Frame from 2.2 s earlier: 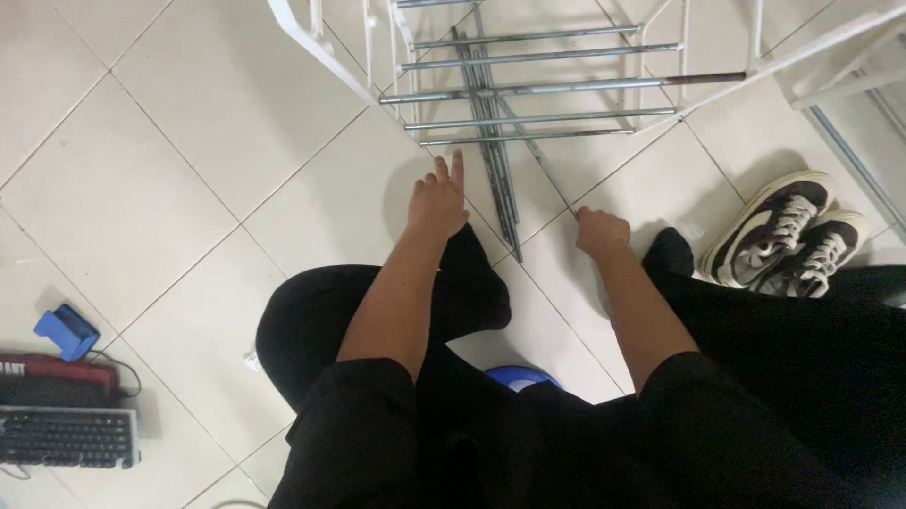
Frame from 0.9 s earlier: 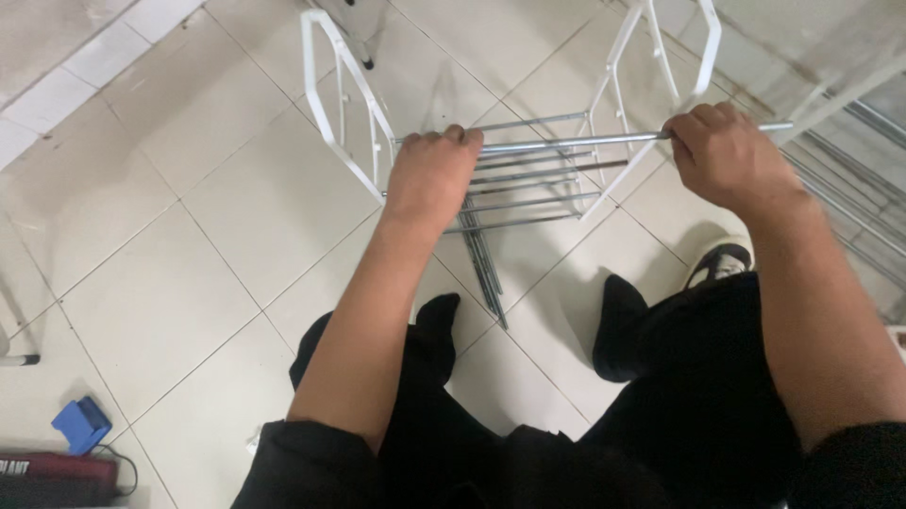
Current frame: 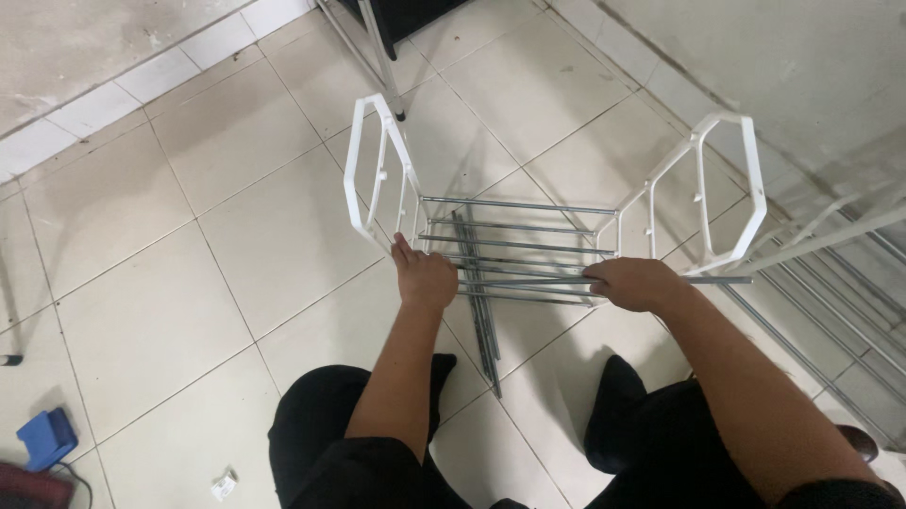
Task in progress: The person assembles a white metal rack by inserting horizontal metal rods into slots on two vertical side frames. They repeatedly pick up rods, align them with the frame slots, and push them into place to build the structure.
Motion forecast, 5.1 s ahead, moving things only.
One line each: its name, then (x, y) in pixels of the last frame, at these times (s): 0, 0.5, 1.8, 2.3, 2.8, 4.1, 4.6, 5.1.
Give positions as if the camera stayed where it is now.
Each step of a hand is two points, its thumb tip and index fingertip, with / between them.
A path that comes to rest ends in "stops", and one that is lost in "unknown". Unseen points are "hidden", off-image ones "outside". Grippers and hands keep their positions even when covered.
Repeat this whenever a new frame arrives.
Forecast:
white-framed rack with metal rods: (531, 252) (548, 266) (538, 281) (537, 291) (547, 289) (542, 298) (539, 297) (530, 298)
silver metal rod: (583, 280) (624, 289) (592, 282) (574, 304) (573, 262) (560, 317) (558, 307) (550, 291)
left hand: (445, 262)/(425, 260) (467, 283)/(452, 294) (435, 254)/(415, 242) (419, 238)/(416, 253) (422, 246)/(421, 259) (420, 255)/(416, 264) (423, 257)/(415, 270) (429, 251)/(411, 265)
right hand: (596, 288)/(589, 272) (618, 299)/(625, 299) (576, 283)/(595, 275) (563, 310)/(547, 275) (526, 272)/(533, 256) (472, 296)/(465, 274) (459, 288)/(468, 281) (472, 286)/(477, 269)

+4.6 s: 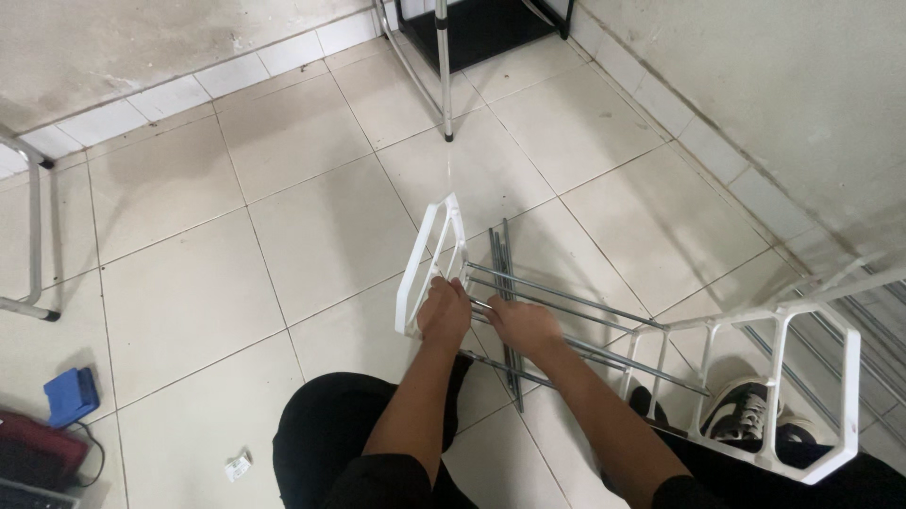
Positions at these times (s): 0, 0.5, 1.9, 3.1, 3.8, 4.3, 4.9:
white-framed rack with metal rods: (563, 334) (553, 334) (553, 320) (553, 324) (551, 315) stops
silver metal rod: (583, 345) (577, 328) (571, 306) (577, 315) (577, 285) (561, 299) (581, 286)
right hand: (488, 313)/(496, 309) (501, 313)/(507, 298) (514, 305)/(518, 296) (535, 310)/(551, 308) (529, 288)/(544, 288) (521, 294)/(535, 293) (516, 280)/(535, 291)

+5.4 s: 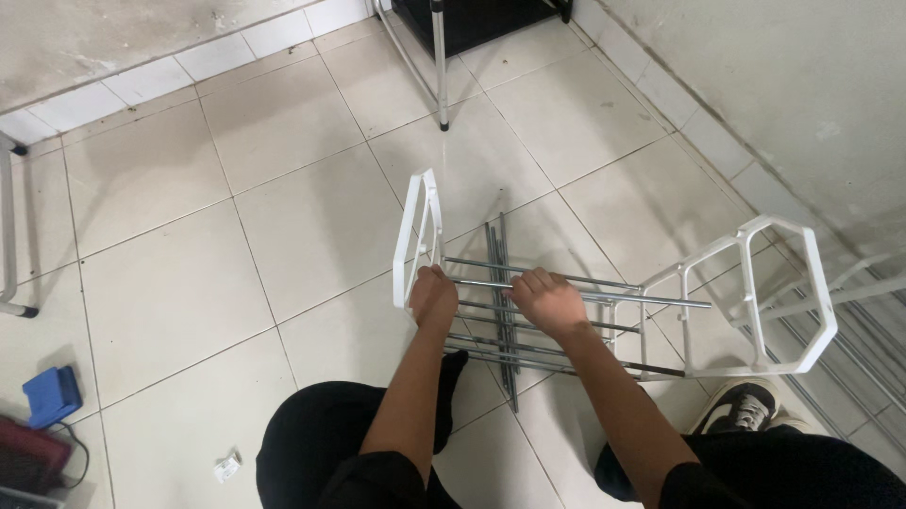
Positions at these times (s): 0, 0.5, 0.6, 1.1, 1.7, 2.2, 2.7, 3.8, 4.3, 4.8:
white-framed rack with metal rods: (549, 308) (551, 315) (549, 313) (553, 321) (554, 324) (554, 324) (553, 324) (556, 331) (558, 338) (559, 355)
silver metal rod: (578, 293) (569, 304) (567, 298) (577, 312) (571, 312) (574, 312) (571, 316) (560, 344) (566, 351) (554, 353)
left hand: (435, 266)/(436, 279) (438, 268)/(436, 280) (440, 268)/(435, 281) (445, 268)/(440, 282) (444, 266)/(444, 279) (445, 268)/(444, 282) (457, 276)/(442, 284) (467, 283)/(441, 289) stops
right hand: (506, 292)/(521, 288) (503, 293)/(516, 304) (504, 293)/(517, 294) (508, 305)/(514, 295) (508, 300)/(516, 302) (506, 295)/(520, 303) (501, 306)/(514, 304) (500, 315)/(509, 321) (502, 316)/(515, 327) (501, 327)/(514, 321)

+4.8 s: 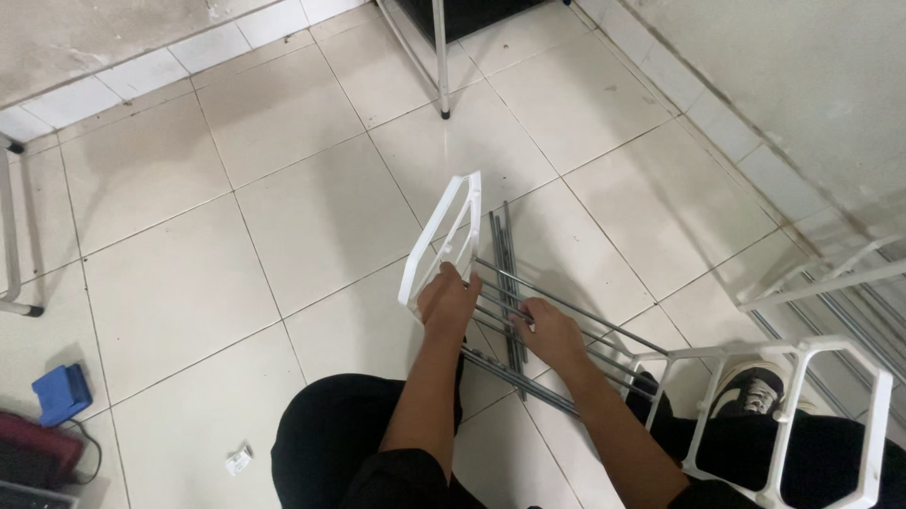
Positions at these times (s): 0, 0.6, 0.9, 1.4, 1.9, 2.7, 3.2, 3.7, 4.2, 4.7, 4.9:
white-framed rack with metal rods: (569, 346) (564, 333) (554, 325) (557, 316) (560, 338) (535, 295) (524, 298) (523, 311) stops
silver metal rod: (563, 344) (585, 301) (582, 297) (579, 313) (571, 326) (540, 276) (523, 275) (528, 287) (520, 293) stops
left hand: (475, 275)/(453, 285) (490, 288)/(453, 251) (457, 294)/(429, 269) (442, 289)/(438, 273) (441, 274)/(444, 274) (419, 282)/(414, 274) (534, 287)/(545, 260) (557, 288)/(546, 285) (552, 297)/(538, 293) stops
right hand: (510, 319)/(523, 312) (512, 293)/(531, 293) (506, 287)/(525, 285) (504, 291)/(522, 297) (505, 291)/(511, 305) (599, 287)/(605, 274) (601, 285)/(615, 275) (648, 297)/(662, 291) (646, 293)/(660, 285) stops

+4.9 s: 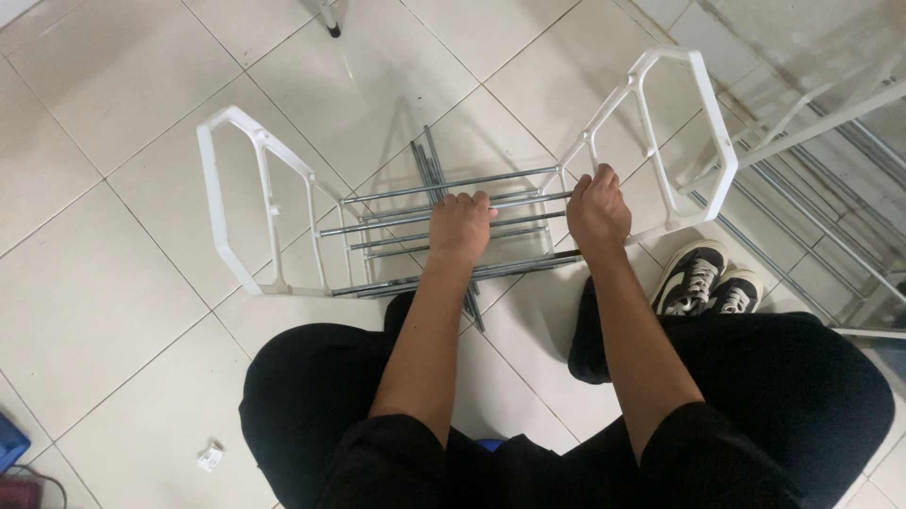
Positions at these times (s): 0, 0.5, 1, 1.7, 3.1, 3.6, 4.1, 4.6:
left hand: (495, 209)/(475, 212) (497, 210)/(477, 210) (496, 210)/(477, 209) (497, 214)/(478, 211) (367, 206)/(314, 219) stops
right hand: (585, 178)/(600, 175) (581, 174)/(600, 175) (578, 177)/(601, 176) (572, 180)/(601, 173) (530, 193)/(592, 188) (536, 196)/(590, 203) (536, 196)/(590, 202) (534, 188)/(586, 171)

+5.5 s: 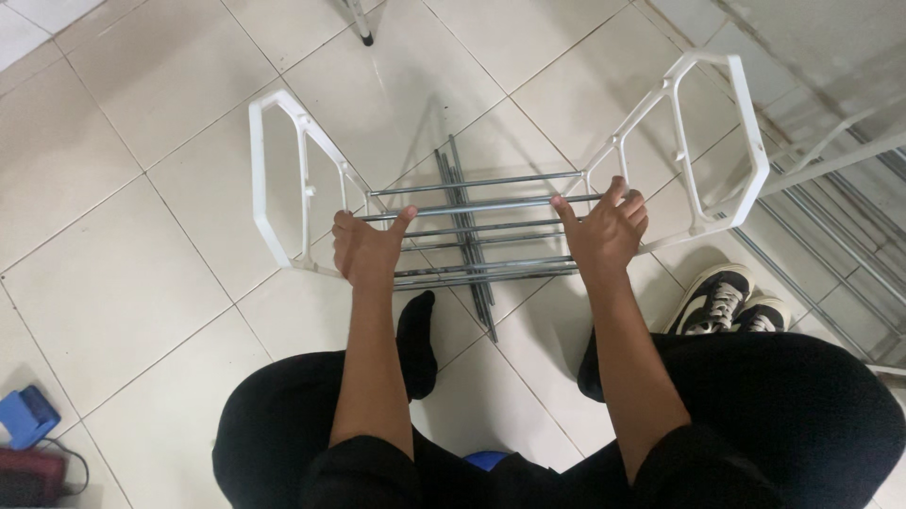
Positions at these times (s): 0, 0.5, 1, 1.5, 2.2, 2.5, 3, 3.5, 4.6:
white-framed rack with metal rods: (484, 226) (485, 223) (480, 228) (498, 221) (497, 204) stops
silver metal rod: (487, 206) (487, 204) (483, 206) (510, 196) (506, 181) stops
silver metal rod: hidden hidden hidden hidden hidden hidden hidden (469, 257) (495, 275)
left hand: (419, 214)/(344, 222) (414, 211)/(339, 226) (412, 212)/(342, 229) (426, 217)/(368, 196) (481, 277)/(477, 226) (482, 305)/(495, 267) (455, 317)/(458, 281) (457, 337)/(453, 289) (461, 337)/(456, 295)
right hand: (551, 203)/(626, 185) (551, 206)/(624, 211) (552, 207)/(618, 215) (568, 196)/(644, 182) (499, 270)/(510, 221) (505, 270)/(498, 252) (513, 337)/(504, 317) (499, 332)/(487, 314) (541, 356)/(543, 355)

